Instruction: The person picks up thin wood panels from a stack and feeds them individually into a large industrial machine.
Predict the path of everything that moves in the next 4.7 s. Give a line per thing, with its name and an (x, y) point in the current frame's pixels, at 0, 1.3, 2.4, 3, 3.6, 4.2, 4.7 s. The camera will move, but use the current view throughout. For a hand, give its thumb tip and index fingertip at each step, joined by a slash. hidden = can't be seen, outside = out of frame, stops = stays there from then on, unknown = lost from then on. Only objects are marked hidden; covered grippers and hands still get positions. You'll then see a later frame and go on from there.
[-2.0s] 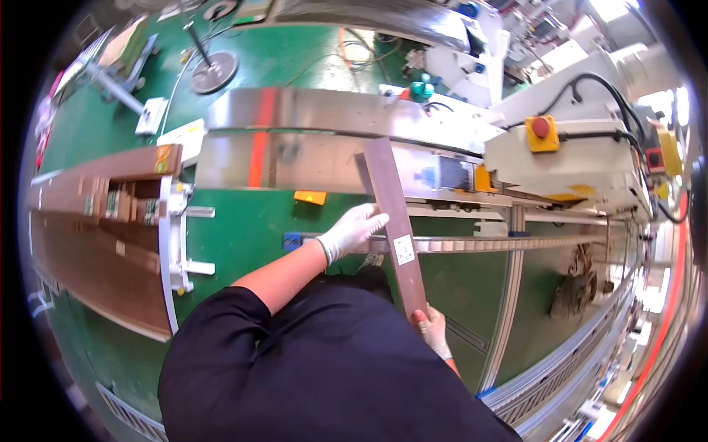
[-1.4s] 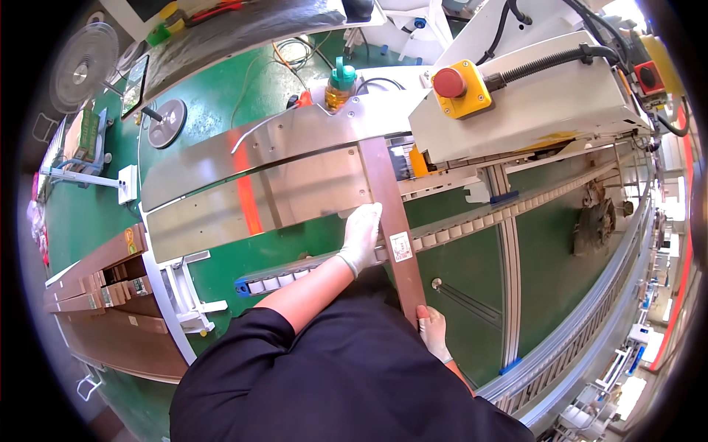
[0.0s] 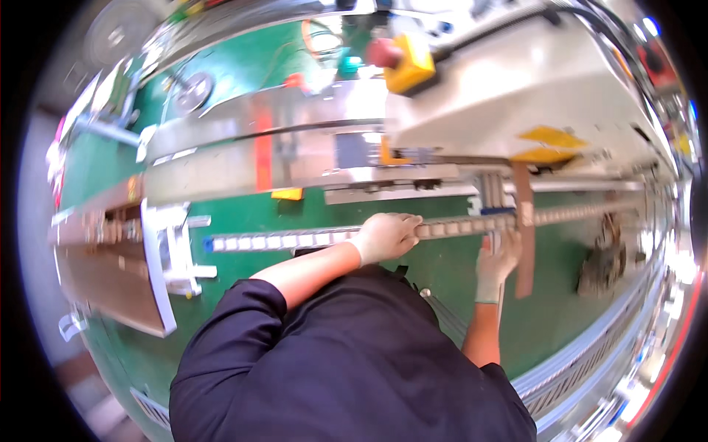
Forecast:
short brown wood panel with label: (124, 264) (121, 265) (145, 259) (259, 223) (325, 209) (424, 219) (482, 232)
left hand: (415, 236)/(418, 220) (156, 263)/(148, 267) (168, 251)/(175, 245) (269, 209)/(280, 207) (334, 199)/(331, 211) (410, 193)/(411, 200) (448, 205)/(442, 208)
right hand: (487, 239)/(501, 229) (260, 228)/(273, 218) (191, 235)/(196, 226) (319, 308)/(324, 318) (353, 294)/(356, 307) (430, 287)/(421, 300) (496, 288)/(493, 281)

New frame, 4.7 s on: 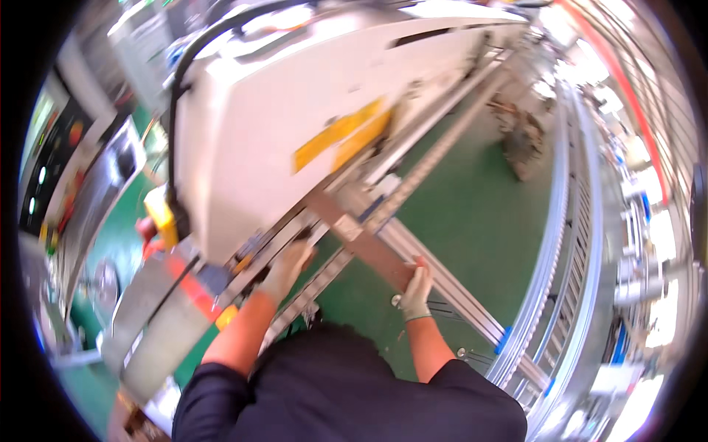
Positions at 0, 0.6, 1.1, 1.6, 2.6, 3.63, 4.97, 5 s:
short brown wood panel with label: (360, 240) (386, 190) hidden hidden hidden hidden hidden hidden
left hand: (311, 250)/(313, 252) (232, 347)/(228, 343) (234, 422)/(233, 417) outside outside outside outside outside
right hand: (420, 261)/(414, 257) (266, 307)/(260, 296) (211, 385)/(208, 375) outside/(213, 441) outside outside outside outside

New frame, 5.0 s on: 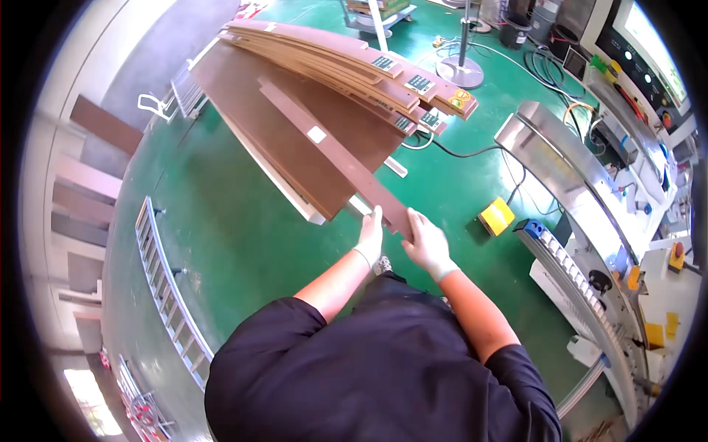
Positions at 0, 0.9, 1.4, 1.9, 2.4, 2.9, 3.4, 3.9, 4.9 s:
long brown wood panel with label: (334, 152) (554, 273) (603, 283) (604, 286) (612, 317) (616, 350) (630, 365) stops
long brown wood panel with label: hidden (325, 145) (325, 145) (325, 145) (325, 145) (325, 145) (325, 145) (325, 145) (396, 177)
left hand: (377, 206)/(375, 213) (542, 229)/(544, 232) (595, 259)/(592, 265) (602, 264)/(597, 275) (617, 287)/(611, 299) (626, 312)/(618, 320) (592, 315)/(588, 306) (415, 199)/(402, 190) (469, 224)/(478, 226)
right hand: (405, 241)/(412, 210) (508, 401)/(519, 389) (536, 363)/(527, 370) (544, 361)/(529, 367) (557, 381)/(539, 390) (575, 391)/(564, 393) (602, 309)/(608, 302) (573, 267)/(571, 270) (504, 252)/(499, 235)

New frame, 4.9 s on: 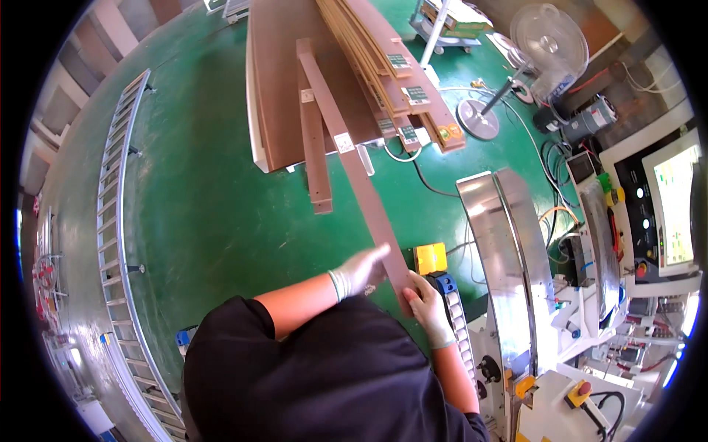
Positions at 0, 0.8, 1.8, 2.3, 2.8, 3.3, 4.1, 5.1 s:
long brown wood panel with label: (354, 168) (473, 327) (489, 387) (499, 396) (502, 422) outside outside outside
left hand: (387, 245)/(396, 253) (487, 250)/(493, 273) (493, 358)/(480, 358) (498, 374)/(488, 378) (496, 395)/(485, 398) (507, 418)/(495, 422) (456, 322)/(454, 311) (327, 211)/(315, 203)
right hand: (406, 291)/(411, 273) outside (368, 423)/(353, 418) (385, 430)/(366, 429) outside outside (469, 377)/(467, 373) (459, 308)/(464, 302)

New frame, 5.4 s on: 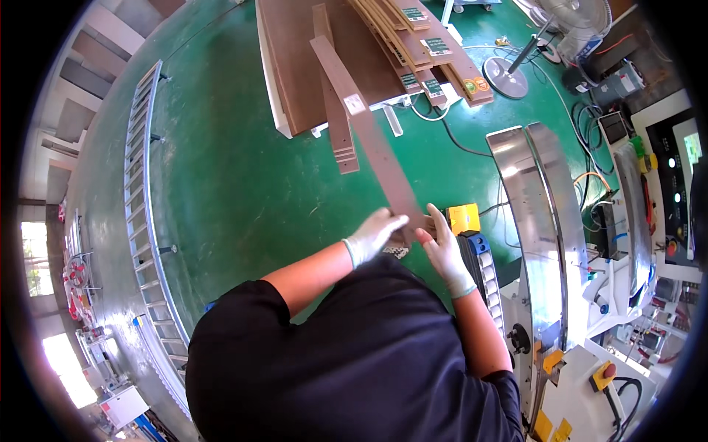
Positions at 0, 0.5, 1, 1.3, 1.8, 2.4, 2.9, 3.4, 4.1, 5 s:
long brown wood panel with label: (367, 133) (436, 235) (493, 345) (495, 353) (522, 361) (513, 378) (507, 418) outside outside hidden
long brown wood panel with label: (335, 110) (335, 110) (335, 110) (335, 110) (335, 110) (335, 110) (335, 110) (335, 110) (350, 90) (328, 80)
left hand: (404, 215)/(407, 220) (370, 132)/(383, 137) (524, 322)/(530, 317) (521, 331)/(514, 325) (528, 334)/(512, 336) (522, 356)/(509, 355) (528, 388)/(518, 392) (487, 395)/(501, 386) (348, 151)/(326, 135) (341, 150)/(329, 148)
right hand: (423, 233)/(430, 208) (486, 351)/(493, 334) (379, 394)/(380, 391) (369, 377)/(371, 371) (414, 392)/(399, 393) (420, 408)/(405, 407) (430, 428)/(417, 425) (495, 424)/(500, 428) (500, 331)/(499, 332) (488, 256)/(489, 255)

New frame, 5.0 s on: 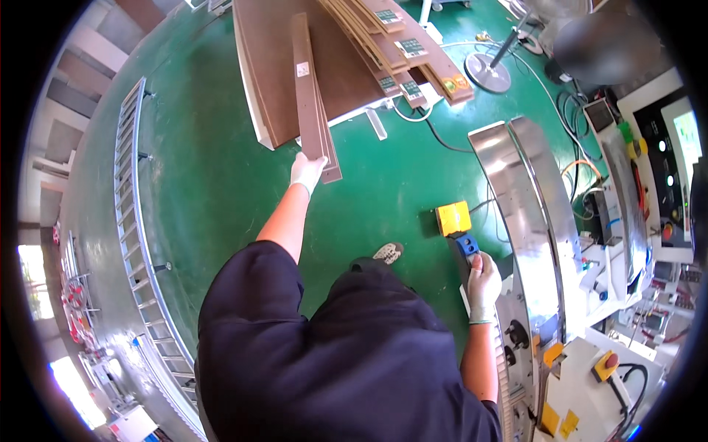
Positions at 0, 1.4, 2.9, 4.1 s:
long brown wood panel with label: (305, 88) (480, 275) (487, 370) (493, 436)
left hand: (323, 158)/(312, 156) (480, 151)/(485, 163) (520, 348)/(508, 353) (507, 399)/(514, 392)
right hand: (477, 255)/(479, 254) (445, 400)/(454, 397) (361, 417)/(347, 414) (457, 441)/outside

